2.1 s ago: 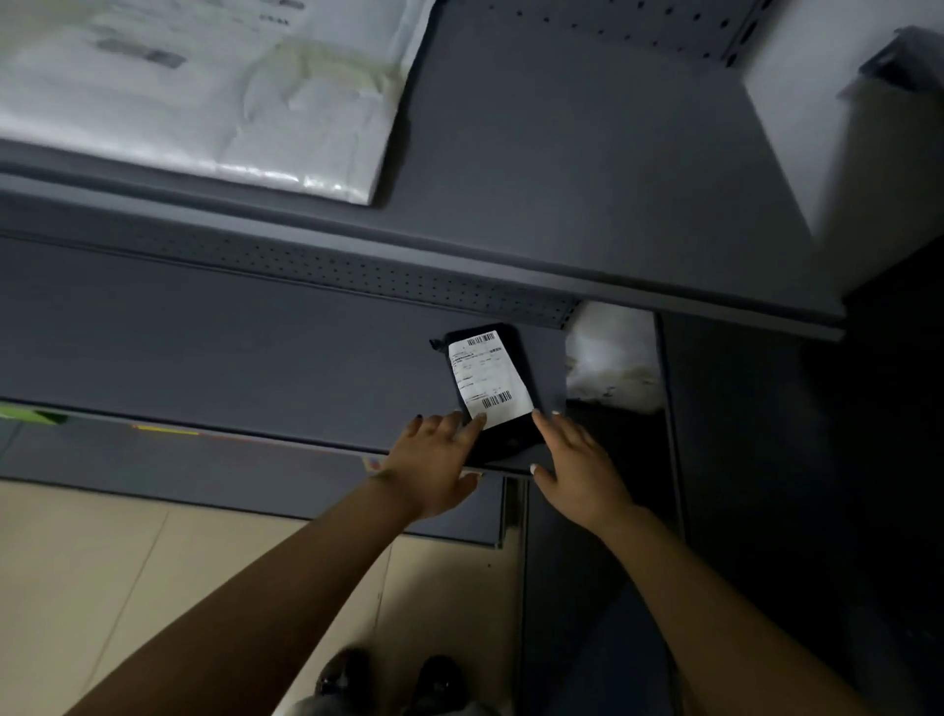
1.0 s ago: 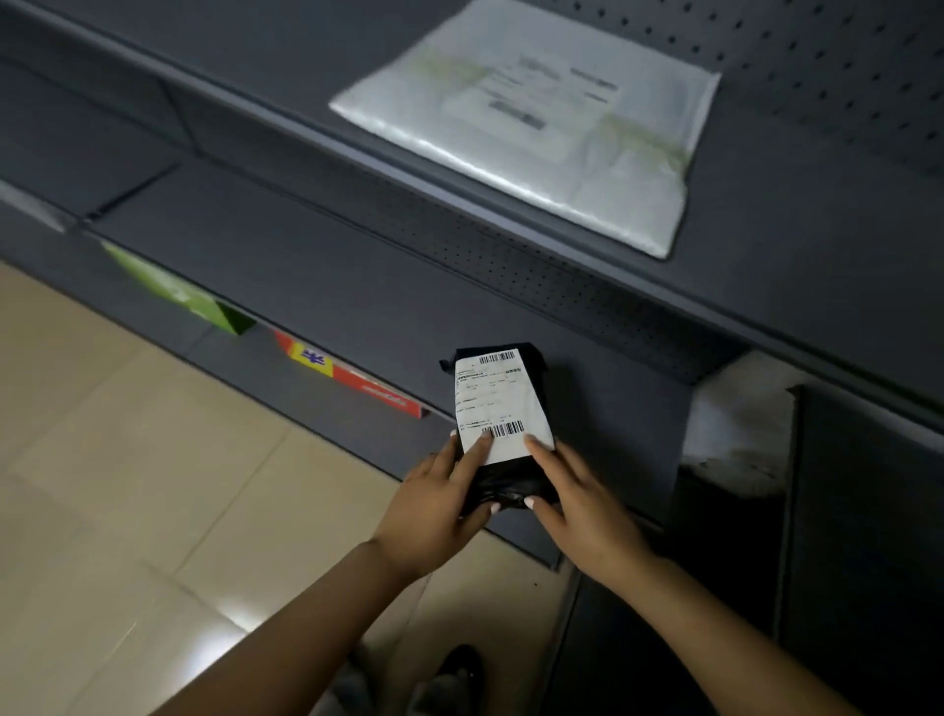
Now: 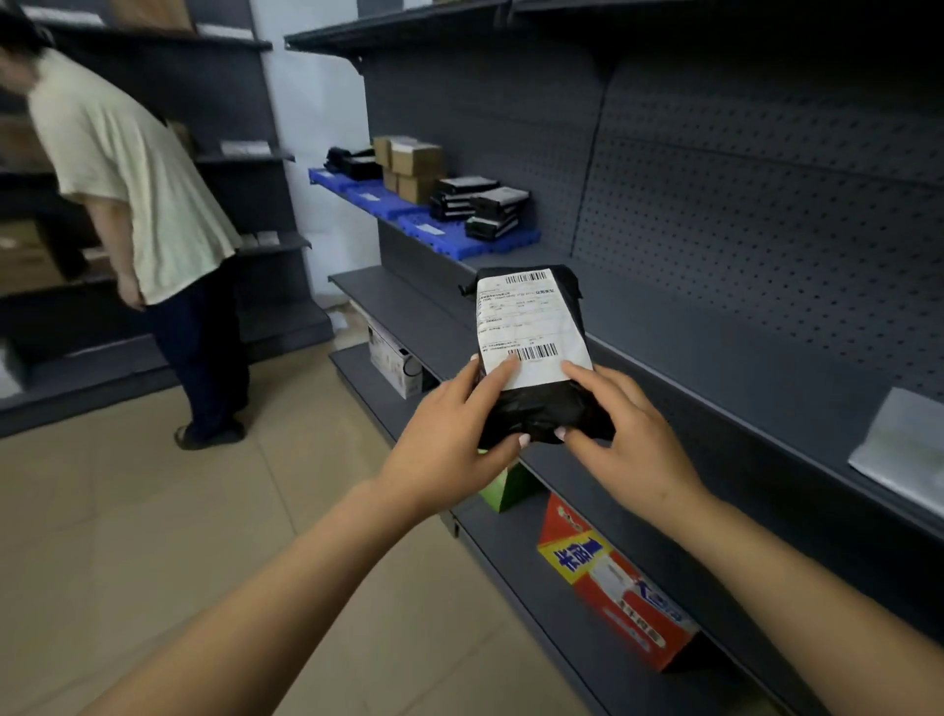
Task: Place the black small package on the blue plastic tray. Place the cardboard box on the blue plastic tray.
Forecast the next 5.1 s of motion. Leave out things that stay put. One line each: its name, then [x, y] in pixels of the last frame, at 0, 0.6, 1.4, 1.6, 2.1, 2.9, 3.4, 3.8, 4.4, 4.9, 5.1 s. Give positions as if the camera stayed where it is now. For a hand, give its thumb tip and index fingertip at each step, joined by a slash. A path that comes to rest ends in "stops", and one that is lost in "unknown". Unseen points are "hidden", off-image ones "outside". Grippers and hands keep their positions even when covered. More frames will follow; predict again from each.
small black plastic package with white label: [531, 351] [475, 216] [368, 206] [342, 197] [314, 171] [340, 151] [368, 153] [381, 166] stops
left hand: [525, 434]/[513, 354] [468, 256]/[460, 200] [360, 224]/[353, 194] [330, 209]/[325, 183] [300, 176]/[297, 156] [317, 151]/[318, 133] [334, 145]/[342, 133] [345, 154]/[355, 150] [345, 159]/[352, 148] [335, 130]/[348, 122] [335, 119]/[351, 107]
right hand: [563, 429]/[563, 361] [495, 255]/[492, 208] [380, 225]/[373, 193] [351, 212]/[345, 184] [319, 181]/[314, 157] [332, 154]/[329, 135] [345, 150]/[351, 135] [355, 158]/[362, 147] [352, 158]/[361, 144] [343, 144]/[351, 129] [343, 129]/[357, 116]

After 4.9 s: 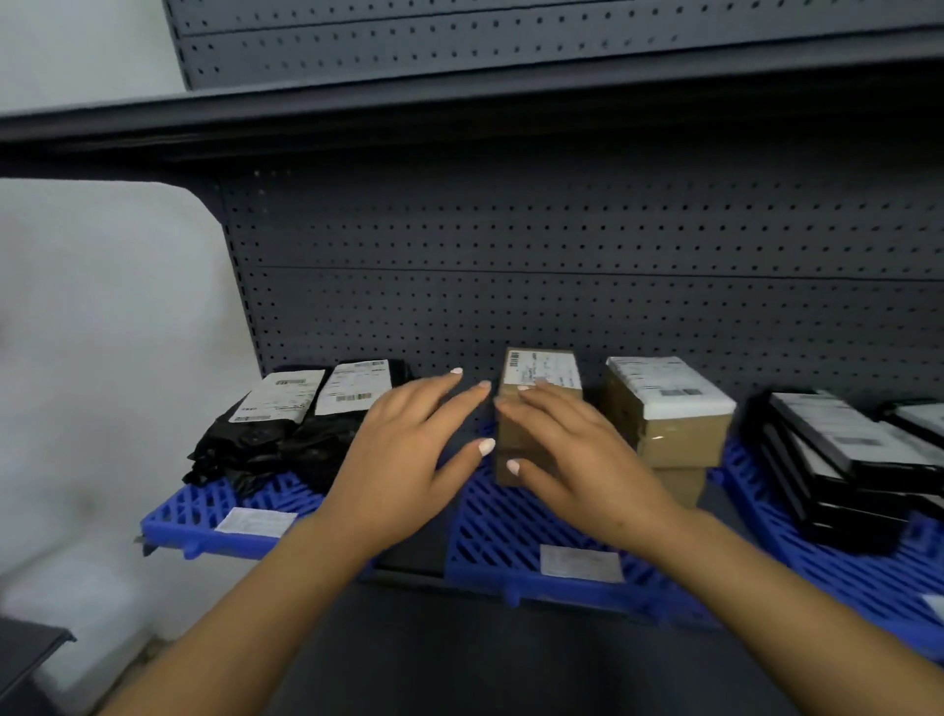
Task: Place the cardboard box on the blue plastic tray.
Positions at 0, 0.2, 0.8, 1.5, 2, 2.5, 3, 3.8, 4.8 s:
cardboard box with white label: outside outside outside outside outside outside outside outside [536, 333]
left hand: [487, 438]/[484, 383] [675, 437]/[649, 355] outside outside outside outside unknown
right hand: [508, 461]/[498, 399] [694, 457]/[670, 379] outside outside outside outside unknown

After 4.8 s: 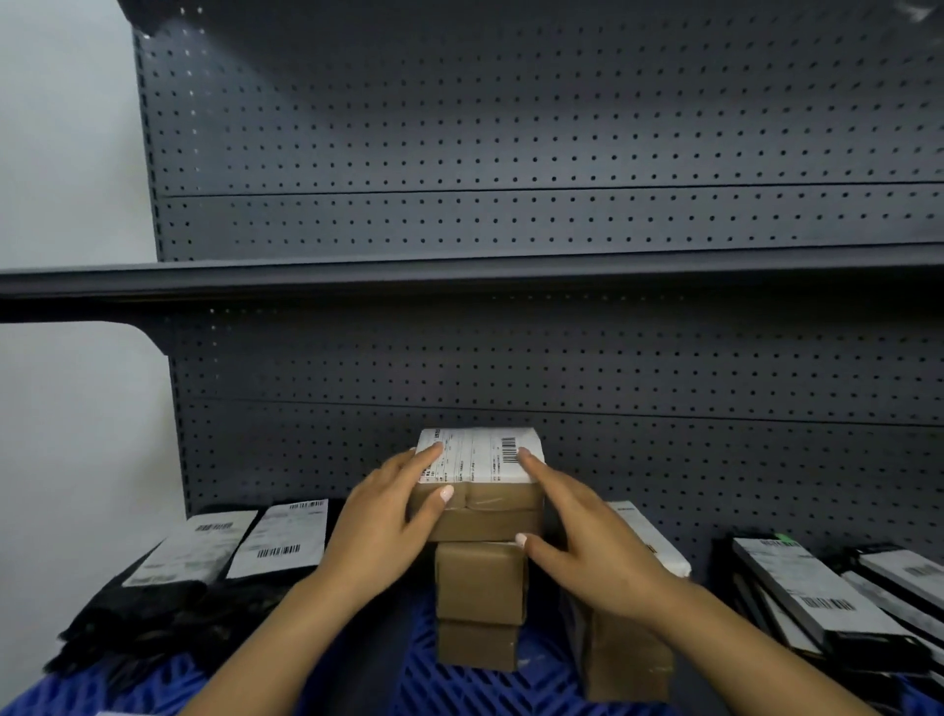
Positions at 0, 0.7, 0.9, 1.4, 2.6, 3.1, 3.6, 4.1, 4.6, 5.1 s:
left hand: [448, 490]/[439, 441] [604, 501]/[590, 425] [820, 530]/[783, 431] outside unknown
right hand: [514, 533]/[522, 444] [675, 556]/[671, 451] [917, 622]/[893, 486] unknown

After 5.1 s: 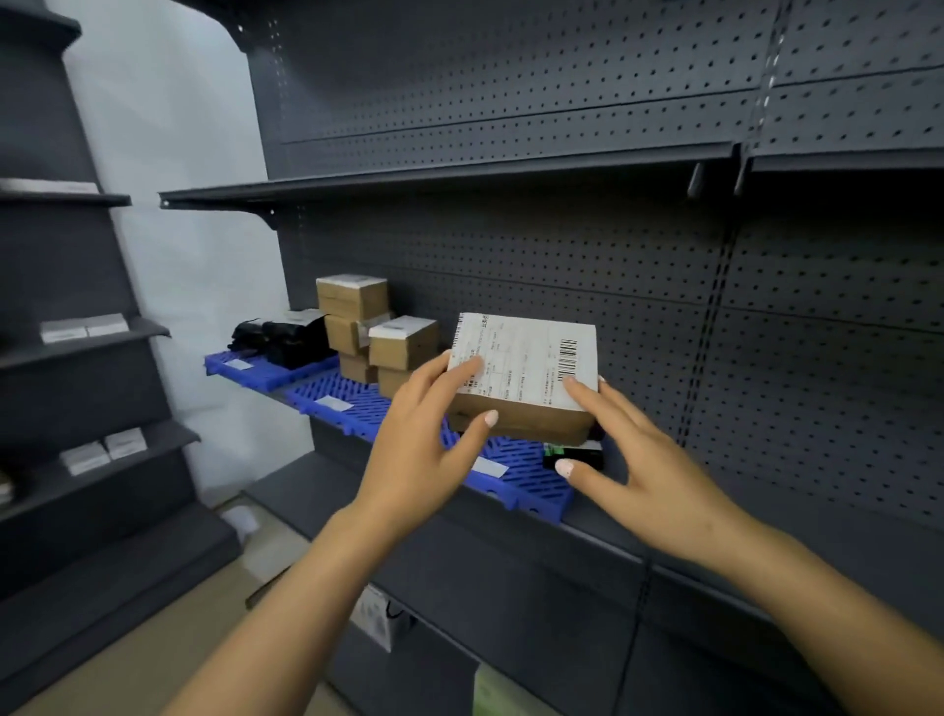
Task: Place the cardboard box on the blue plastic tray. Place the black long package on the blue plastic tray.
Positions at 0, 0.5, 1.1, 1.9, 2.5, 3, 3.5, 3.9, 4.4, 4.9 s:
cardboard box with white label: [524, 375] [381, 405] [397, 330] [394, 301] [395, 309] stops
long black package with white label and green corner: hidden hidden hidden hidden hidden [533, 391] [533, 391] [533, 391] [546, 392] [558, 423]
left hand: [491, 410]/[480, 356] [338, 444]/[340, 392] [361, 352]/[363, 320] [371, 313]/[371, 284] [365, 309]/[371, 285] [420, 352]/[436, 327] [492, 397]/[509, 364] [549, 422]/[561, 380] [565, 456]/[572, 401] [552, 462]/[562, 390]
right hand: [556, 462]/[563, 371] [379, 469]/[389, 405] [407, 366]/[408, 323] [401, 307]/[405, 277] [403, 318]/[415, 278] [445, 371]/[465, 334] [546, 429]/[563, 385] [584, 440]/[601, 397] [570, 448]/[592, 404] [561, 449]/[587, 408]

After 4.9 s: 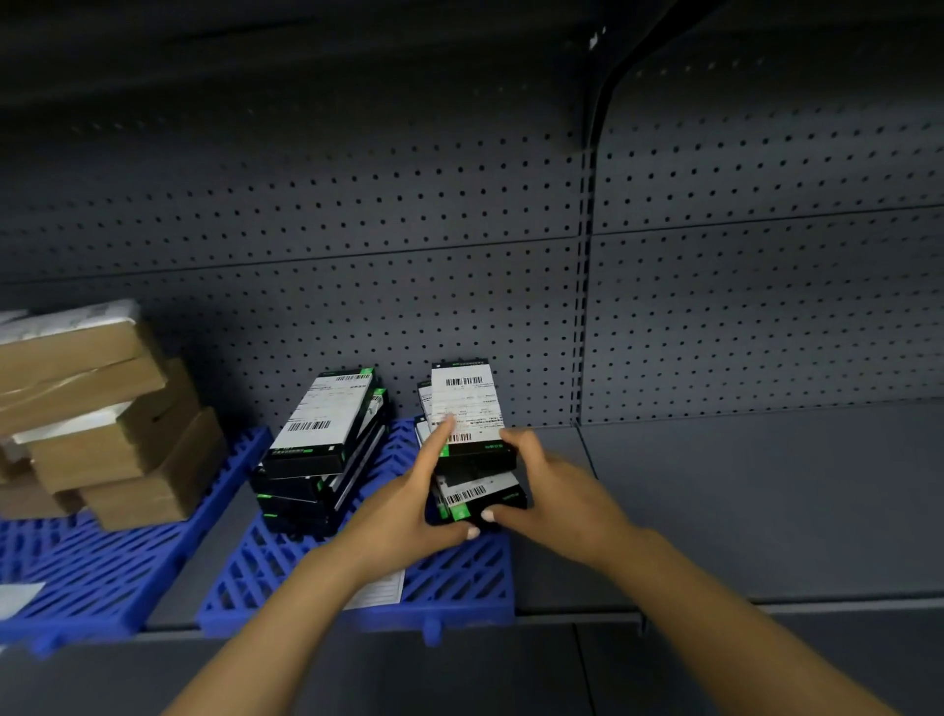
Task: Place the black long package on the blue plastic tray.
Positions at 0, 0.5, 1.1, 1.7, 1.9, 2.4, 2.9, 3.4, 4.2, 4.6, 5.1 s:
long black package with white label and green corner: [469, 412] [455, 412] [447, 413] [453, 415] [451, 414] [449, 412] [457, 409] stops
stack of long black packages: [475, 495] [459, 494] [454, 490] [454, 492] [453, 490] [449, 489] [455, 486] [453, 487] [447, 484] [442, 484] [438, 488]
left hand: [478, 532]/[453, 415] [457, 519]/[442, 435] [441, 507]/[439, 456] [442, 494]/[431, 441] [444, 491]/[436, 440] [421, 486]/[396, 411] [440, 477]/[426, 410] [436, 478]/[421, 407] [440, 456]/[435, 403] [440, 462]/[438, 407] [441, 478]/[436, 412]
right hand: [485, 507]/[497, 427] [465, 501]/[491, 416] [480, 498]/[485, 421] [476, 486]/[484, 429] [471, 487]/[482, 430] [468, 468]/[468, 392] [472, 461]/[462, 413] [475, 457]/[466, 409] [463, 452]/[463, 411] [464, 453]/[462, 408] [467, 472]/[461, 409]

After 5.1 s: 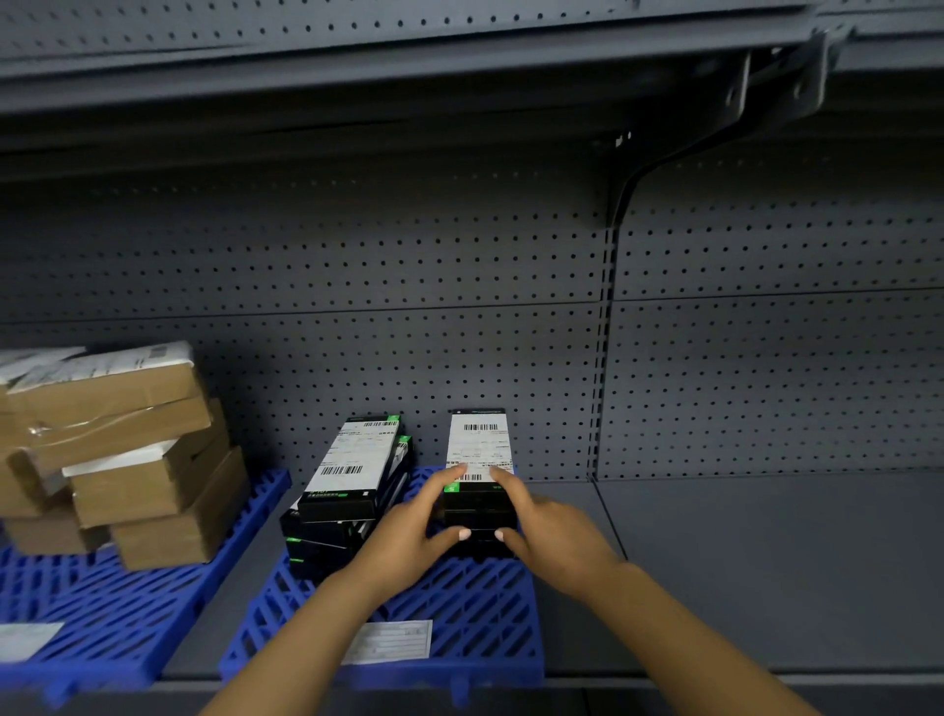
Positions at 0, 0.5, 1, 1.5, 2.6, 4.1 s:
long black package with white label and green corner: [478, 453] [480, 452] [480, 451] [479, 454] [356, 455] [351, 460]
long black package with white label and green corner: [478, 512] [479, 509] [477, 510] [476, 514] [475, 474] [490, 498]
left hand: [470, 529]/[468, 462] [457, 532]/[466, 461] [450, 537]/[468, 461] [478, 521]/[469, 462] [348, 512]/[338, 463] [436, 536]/[462, 483]
right hand: [496, 524]/[491, 460] [499, 527]/[492, 461] [508, 533]/[494, 459] [485, 516]/[492, 463] [377, 496]/[366, 450] [508, 535]/[500, 481]

